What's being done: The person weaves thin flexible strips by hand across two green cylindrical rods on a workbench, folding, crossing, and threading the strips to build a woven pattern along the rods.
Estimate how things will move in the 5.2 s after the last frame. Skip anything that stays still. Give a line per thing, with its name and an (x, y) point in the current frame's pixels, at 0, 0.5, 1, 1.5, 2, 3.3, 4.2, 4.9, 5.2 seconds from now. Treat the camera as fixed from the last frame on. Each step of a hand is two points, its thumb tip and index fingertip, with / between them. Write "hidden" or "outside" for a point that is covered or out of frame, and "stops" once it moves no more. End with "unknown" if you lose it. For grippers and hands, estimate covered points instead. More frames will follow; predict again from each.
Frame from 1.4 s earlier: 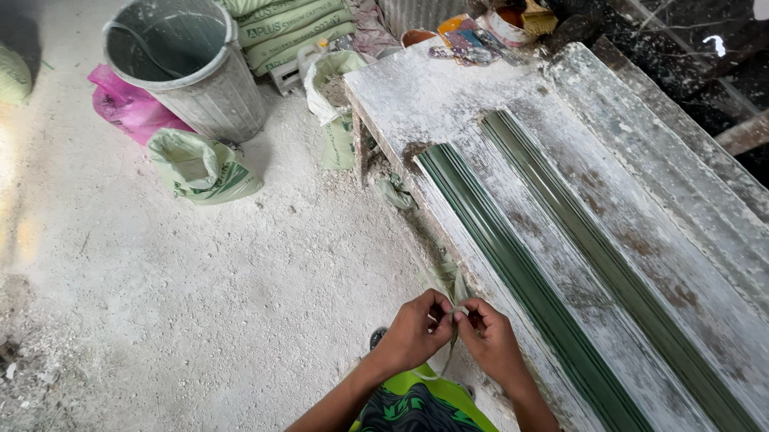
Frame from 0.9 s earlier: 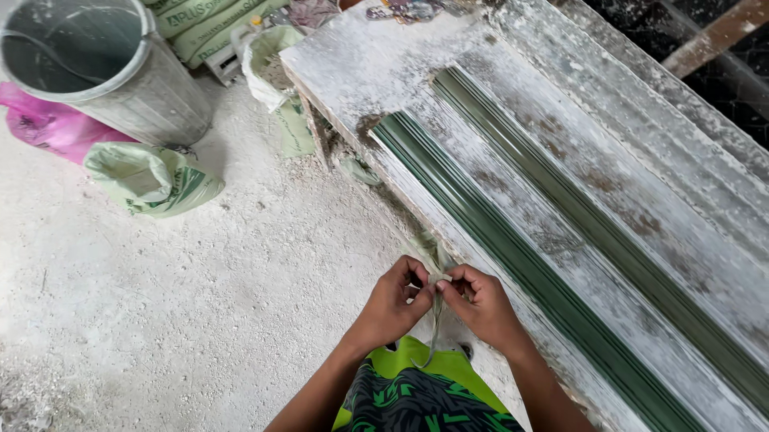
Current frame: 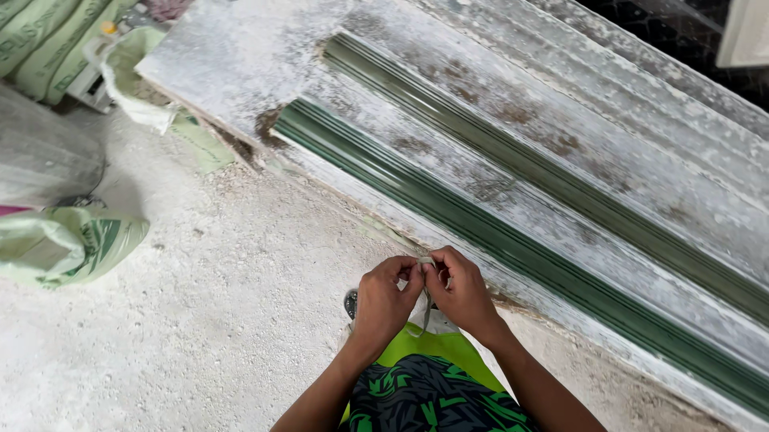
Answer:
wide pale green strip: (427, 294) (555, 295) (745, 369) (591, 295) (587, 273) hidden (574, 256) stops
thin pale green strip: hidden (523, 258) (548, 245) (641, 200) stops
thin pale green strip: hidden hidden hidden hidden hidden (572, 211) outside stops
left hand: (421, 267)/(415, 263) (476, 243)/(470, 242) (521, 189)/(515, 189) (599, 240)/(599, 233) (605, 253)/(601, 245) (521, 191)/(517, 190) (587, 237)/(581, 232) stops
right hand: (424, 268)/(429, 262) (593, 298)/(583, 295) outside (612, 284)/(602, 279) (598, 261)/(589, 257) unknown

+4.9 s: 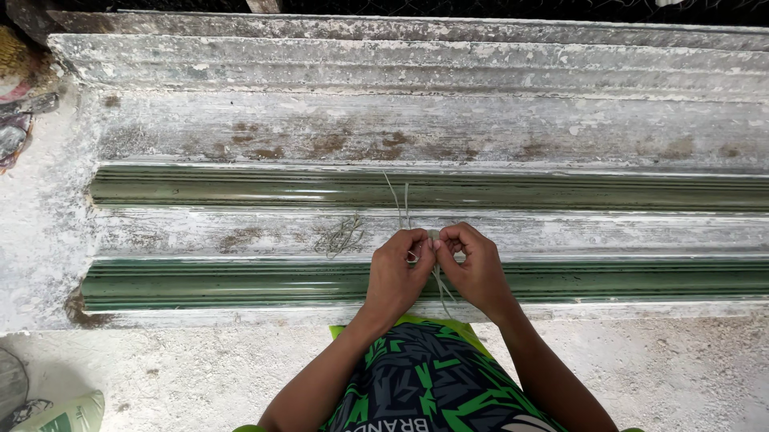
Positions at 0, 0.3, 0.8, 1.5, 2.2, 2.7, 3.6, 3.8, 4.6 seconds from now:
wide pale green strip: (436, 266) (435, 264) (693, 376) (459, 261) (434, 287) (426, 253) (434, 275) (434, 276) (437, 242)
left hand: (433, 244)/(426, 237) (430, 244)/(425, 235) (378, 207)/(375, 204) (436, 240)/(432, 215) (407, 247)/(416, 252) (418, 242)/(421, 253) (405, 273)/(429, 254) (411, 281)/(425, 269) (415, 254)/(412, 251)
right hand: (436, 245)/(438, 242) (435, 245)/(435, 242) outside (500, 221)/(496, 225) (454, 230)/(441, 234) (442, 231)/(424, 232) (429, 263)/(422, 268) (433, 277)/(426, 279) (423, 250)/(407, 246)

